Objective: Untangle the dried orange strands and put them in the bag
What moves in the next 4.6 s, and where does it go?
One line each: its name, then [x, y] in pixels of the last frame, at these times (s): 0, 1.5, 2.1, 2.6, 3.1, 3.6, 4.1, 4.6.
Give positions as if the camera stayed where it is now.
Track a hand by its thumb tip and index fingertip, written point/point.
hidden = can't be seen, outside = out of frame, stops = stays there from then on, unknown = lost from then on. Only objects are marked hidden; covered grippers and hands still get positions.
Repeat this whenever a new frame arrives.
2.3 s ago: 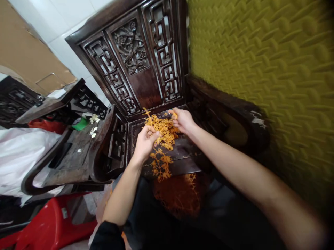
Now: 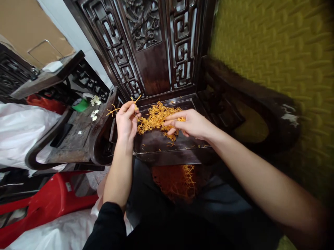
orange branching sprig: [131, 111] [145, 127] [148, 127] [151, 122] [135, 125] [144, 123] [115, 115] [131, 116]
handful of plucked orange pieces: [181, 120] [206, 104] [199, 108] [190, 113] [182, 118] [173, 123] [171, 131] [169, 139]
left hand: [135, 103]/[131, 102] [146, 111]/[138, 110] [153, 120]/[147, 117] [154, 117]/[149, 114] [144, 112]/[139, 111] [143, 113]/[139, 112] [124, 109]/[118, 111] [132, 110]/[128, 110]
right hand: [168, 123]/[166, 124] [198, 95]/[194, 94] [195, 98]/[195, 102] [163, 115]/[158, 127] [184, 100]/[186, 110] [170, 108]/[164, 113] [185, 108]/[185, 115] [156, 121]/[159, 133]

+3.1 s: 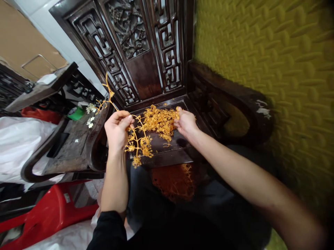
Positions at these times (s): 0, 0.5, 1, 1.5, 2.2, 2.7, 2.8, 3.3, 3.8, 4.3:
orange branching sprig: [128, 128] [137, 126] [109, 120] [124, 120] [117, 115] [122, 115] [122, 115] [127, 117] [125, 114] [130, 112]
handful of plucked orange pieces: [172, 119] [165, 124] [163, 131] [161, 139] [153, 139] [162, 133] [164, 131] [164, 132] [155, 139] [158, 142]
left hand: [136, 116]/[131, 115] [136, 117]/[131, 116] [117, 114]/[112, 116] [125, 114]/[121, 115] [125, 114]/[128, 115] [118, 112]/[116, 110] [122, 112]/[120, 112] [127, 113]/[124, 113] [125, 110]/[123, 111] [134, 113]/[130, 113]
right hand: [173, 102]/[176, 111] [160, 110]/[155, 115] [175, 109]/[176, 116] [148, 123]/[153, 134] [145, 132]/[155, 139] [156, 127]/[159, 134] [157, 123]/[155, 125] [157, 124]/[155, 118] [146, 133]/[150, 140] [145, 130]/[148, 124]

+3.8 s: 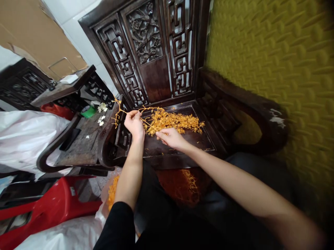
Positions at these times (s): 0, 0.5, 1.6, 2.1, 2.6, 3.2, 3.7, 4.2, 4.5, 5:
orange branching sprig: [137, 115] [143, 112] [140, 114] [142, 112] [137, 113] [156, 115] [140, 114] hidden hidden hidden
handful of plucked orange pieces: [164, 140] [167, 143] [166, 139] [165, 138] [169, 142] [168, 141] [168, 146] [230, 104] [222, 110] [183, 134]
left hand: [137, 111]/[135, 111] [146, 113]/[142, 114] [141, 114]/[137, 114] [142, 113]/[138, 113] [135, 113]/[131, 114] [163, 119]/[160, 116] [146, 115]/[142, 114] unknown
right hand: [156, 134]/[159, 141] [156, 131]/[157, 126] [158, 137]/[159, 135] [159, 129]/[158, 136] [164, 137]/[157, 138] [160, 135]/[163, 140] [161, 136]/[164, 145] [240, 82]/[221, 80] [227, 92]/[216, 93] [182, 121]/[177, 125]

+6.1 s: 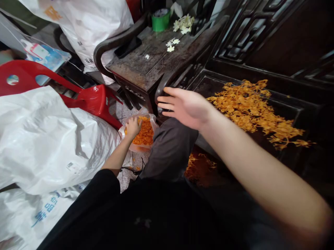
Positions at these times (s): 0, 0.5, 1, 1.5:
tangled pile of orange sprigs: [250, 110] [250, 110] [250, 110] [243, 104]
left hand: [141, 122]/[139, 120] [140, 139]/[141, 134] [161, 122]/[158, 121] [241, 138]/[252, 126]
right hand: [166, 88]/[159, 90] [284, 103]/[267, 97] [243, 133]/[245, 127] [276, 126]/[271, 123]

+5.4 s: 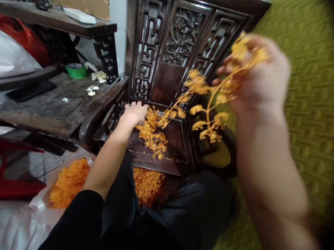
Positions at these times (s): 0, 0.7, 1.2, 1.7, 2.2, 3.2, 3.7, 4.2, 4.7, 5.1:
tangled pile of orange sprigs: [150, 132] [180, 129] stops
orange branching sprig: hidden [170, 131] [163, 130] [167, 137] [166, 134] [161, 135] [161, 135] [172, 142] [167, 138] [167, 143]
left hand: [144, 123]/[147, 109] [175, 117]/[174, 121] [170, 121]/[165, 125] [173, 127]/[168, 131] [172, 131]/[166, 135] [168, 121]/[160, 125] [174, 132]/[171, 133] [183, 135]/[169, 137] [179, 132]/[172, 134] [177, 134]/[169, 138]

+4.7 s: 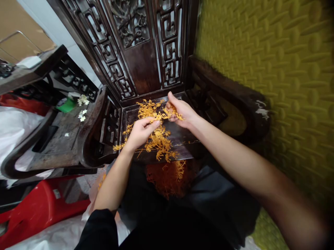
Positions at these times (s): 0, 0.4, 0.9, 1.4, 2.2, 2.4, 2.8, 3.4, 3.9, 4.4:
orange branching sprig: [154, 133] [156, 139] [148, 162] [152, 144] [144, 156] [151, 141] [156, 136] [157, 136] [152, 135] [156, 133]
handful of plucked orange pieces: [173, 115] [168, 118] [180, 107] [171, 114] [178, 106] [172, 111] [171, 114] [165, 114] [164, 117] [166, 117]
left hand: [161, 123]/[159, 127] [162, 126]/[158, 132] [165, 139]/[161, 144] [165, 129]/[162, 139] [159, 129]/[150, 139] [156, 122]/[152, 132] [159, 119]/[156, 124] [157, 117]/[154, 120] [159, 119]/[157, 119] [154, 116]/[154, 117]
right hand: [168, 90]/[168, 108] [155, 122]/[156, 124] [180, 84]/[184, 97] [161, 109]/[167, 116] [173, 92]/[178, 100] [166, 98]/[169, 104] [164, 103]/[169, 108] [167, 111]/[159, 105] [157, 121]/[153, 114] [159, 118]/[157, 117]

